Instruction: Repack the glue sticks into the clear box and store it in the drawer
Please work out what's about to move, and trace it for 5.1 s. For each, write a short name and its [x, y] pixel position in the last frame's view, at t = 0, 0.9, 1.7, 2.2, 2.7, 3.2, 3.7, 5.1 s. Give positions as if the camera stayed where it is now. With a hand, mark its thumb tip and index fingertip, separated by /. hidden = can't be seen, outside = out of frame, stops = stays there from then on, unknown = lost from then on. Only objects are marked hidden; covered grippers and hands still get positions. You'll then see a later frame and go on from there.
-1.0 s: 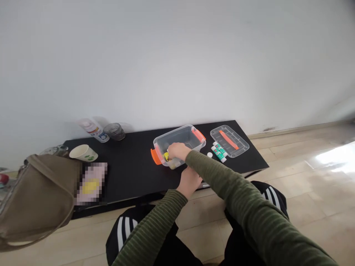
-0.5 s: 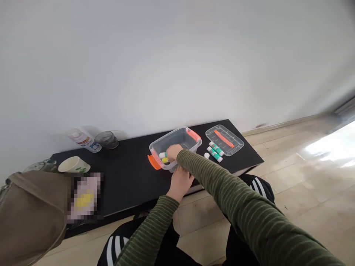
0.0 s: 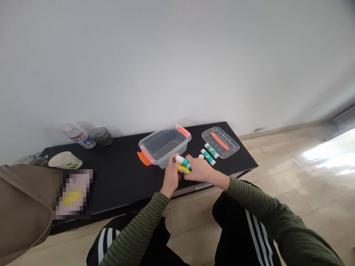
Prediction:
yellow glue stick: [184, 169] [206, 167] [205, 154] [202, 156] [201, 156] [201, 156] [200, 156] [200, 161]
green and white glue stick: [183, 162] [204, 160] [208, 151] [204, 153] stops
yellow glue stick cap: hidden [193, 166] hidden hidden [190, 159] [191, 158] [190, 159] [187, 156]
left hand: [176, 158]/[182, 159] [187, 156]/[188, 159] [198, 162]/[193, 153] [197, 166]/[197, 154] [191, 164]/[192, 153] [178, 156]/[182, 183] [186, 152]/[187, 168] [187, 158]/[185, 156]
right hand: [185, 176]/[186, 163] [210, 172]/[207, 159] [203, 157]/[210, 151] [203, 160]/[204, 155] [205, 158]/[201, 157] [205, 160]/[209, 178] [199, 152]/[203, 164] [201, 167]/[201, 163]

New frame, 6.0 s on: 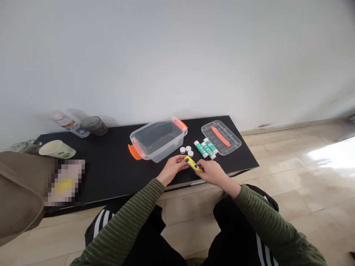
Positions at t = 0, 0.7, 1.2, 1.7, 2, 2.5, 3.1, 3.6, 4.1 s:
yellow glue stick: [193, 164] [197, 153] stops
green and white glue stick: [201, 149] [201, 149] [199, 147] [198, 147] [200, 145] [195, 153] [194, 157] [194, 158] [193, 165]
yellow glue stick cap: [187, 159] [194, 149] stops
white glue stick cap: [191, 154] [191, 154] [189, 156] [190, 160] [191, 159] [184, 150] [182, 150] [185, 153] [189, 157]
left hand: [190, 160]/[189, 158] [190, 157]/[192, 154] [188, 159]/[190, 156] [190, 163]/[191, 159] [193, 162]/[193, 159] [184, 149]/[185, 148] [182, 148]/[183, 145] [186, 152]/[187, 148] [191, 157]/[192, 153]
right hand: [197, 172]/[198, 169] [196, 162]/[201, 159] [201, 153]/[203, 149] [200, 152]/[202, 153] [203, 152]/[205, 153] [200, 161]/[198, 156] [199, 163]/[196, 156] [199, 165]/[196, 159] [195, 174]/[195, 172]

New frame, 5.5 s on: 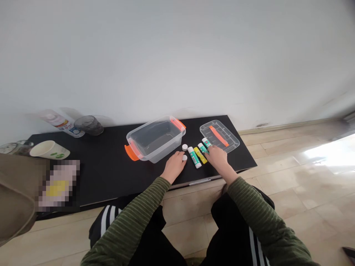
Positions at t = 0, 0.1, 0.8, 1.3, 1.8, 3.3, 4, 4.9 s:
green and white glue stick: [204, 149] [203, 149] [203, 144] [194, 154] [193, 157] [205, 151] [201, 153] [201, 153]
green and white glue stick: [207, 143] [207, 143] [207, 143] [207, 143] [207, 143] [207, 143] [208, 146] [197, 155]
white glue stick cap: [185, 157] [186, 158] [188, 156] [183, 149] [184, 152] [200, 146] stops
white glue stick cap: [185, 147] [185, 147] [185, 147] [185, 147] [185, 147] [184, 151] [185, 155] [185, 147]
left hand: [184, 160]/[185, 156] [185, 161]/[186, 158] [190, 158]/[190, 155] [181, 148]/[183, 148] [182, 150]/[183, 150] [184, 154]/[186, 150] [184, 157]/[187, 154] [184, 146]/[185, 147]
right hand: [206, 152]/[209, 152] [206, 153]/[209, 153] [207, 149]/[209, 148] [199, 158]/[198, 154] [199, 161]/[196, 155] [207, 156]/[208, 153] [209, 150]/[211, 147] [202, 159]/[199, 153]

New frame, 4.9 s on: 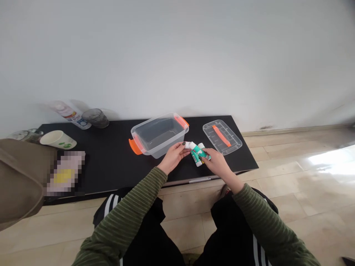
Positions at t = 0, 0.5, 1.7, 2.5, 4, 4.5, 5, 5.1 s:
clear plastic box with orange latches: [159, 135] [159, 135] [161, 138] [161, 158] [169, 156] stops
green and white glue stick: [202, 147] [202, 147] [202, 147] [202, 147] [208, 149] [163, 159] [160, 166] [162, 166]
green and white glue stick: [200, 152] [198, 154] [182, 159] [150, 175] [156, 174] stops
white glue stick cap: [201, 146] [201, 146] [201, 146] [201, 146] [204, 144] [152, 154] [155, 162] [158, 161]
white glue stick cap: [187, 145] [187, 148] [173, 151] [145, 174] [149, 169] stops
left hand: [186, 144]/[187, 144] [185, 147]/[186, 145] [137, 142]/[137, 137] [133, 165]/[137, 159] [141, 160]/[145, 154] stops
right hand: [203, 158]/[201, 151] [202, 159]/[199, 150] [189, 160]/[187, 162] [153, 176]/[157, 169] [212, 155]/[213, 155] [173, 163]/[175, 159] [169, 171]/[168, 165] [168, 168]/[167, 165]

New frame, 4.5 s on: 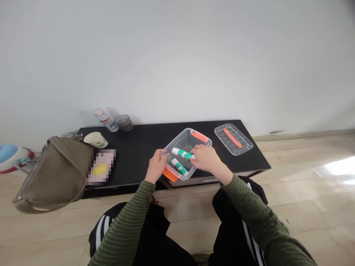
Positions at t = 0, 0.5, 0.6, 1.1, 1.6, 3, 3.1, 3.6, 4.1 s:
yellow glue stick: [215, 152] [215, 152] [215, 152] [215, 152] [215, 152] [215, 152] [215, 152] [215, 154] [218, 142]
green and white glue stick: [210, 155] [210, 155] [210, 155] [210, 155] [208, 154] [185, 159] [184, 158] [196, 160] [196, 160]
green and white glue stick: [185, 154] [180, 162] [182, 163] stops
yellow glue stick cap: [212, 149] [212, 149] [212, 149] [212, 149] [212, 149] [212, 149] [212, 149] [211, 150] [216, 138]
white glue stick cap: [205, 149] [205, 149] [205, 149] [205, 149] [205, 148] [180, 156] [181, 155] [194, 153] [194, 153]
white glue stick cap: [175, 151] [175, 159] stops
right hand: [193, 159]/[193, 156] [187, 168]/[185, 163] [187, 165]/[185, 163] [218, 149]/[217, 150] [208, 161]/[212, 160] [188, 160]/[188, 160] [187, 157]/[187, 158] [216, 151]/[218, 151] [219, 148]/[221, 146]

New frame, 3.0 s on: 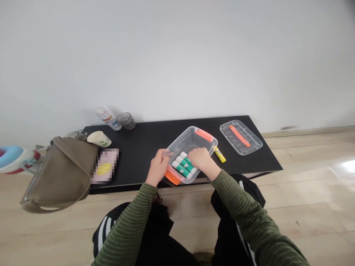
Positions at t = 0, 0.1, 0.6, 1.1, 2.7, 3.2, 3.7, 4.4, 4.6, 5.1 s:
clear plastic box with orange latches: [190, 154] [190, 154] [190, 154] [191, 154] [200, 155] [201, 154] [202, 154] stops
clear lid with orange handle: [241, 137] [241, 137] [241, 137] [241, 137] [240, 137] [244, 148] [259, 129] [203, 150] stops
yellow glue stick: [220, 154] [220, 154] [220, 154] [223, 141] [216, 158] stops
green and white glue stick: [187, 160] [187, 158] [200, 161] stops
yellow glue stick cap: [216, 150] [216, 150] [216, 149] [222, 137] [215, 153] [215, 153] [215, 153] hidden hidden hidden
white glue stick cap: [183, 155] [183, 154] [198, 153] [198, 153] [198, 153] [198, 153] [198, 153] hidden hidden hidden
left hand: [167, 158]/[169, 153] [167, 158]/[169, 153] [167, 157]/[169, 152] [168, 157]/[171, 152] [179, 150]/[176, 149] [181, 154]/[178, 149] [180, 152]/[179, 146] [178, 147]/[180, 147] [179, 148]/[179, 147] [181, 150]/[183, 150]
right hand: [191, 160]/[191, 159] [191, 157]/[191, 157] [221, 150]/[224, 150] [224, 147]/[226, 145] [245, 161]/[242, 154] [251, 172]/[244, 170] [295, 139]/[300, 132] [221, 131]/[219, 130] [218, 133]/[217, 132] [221, 139]/[222, 138]

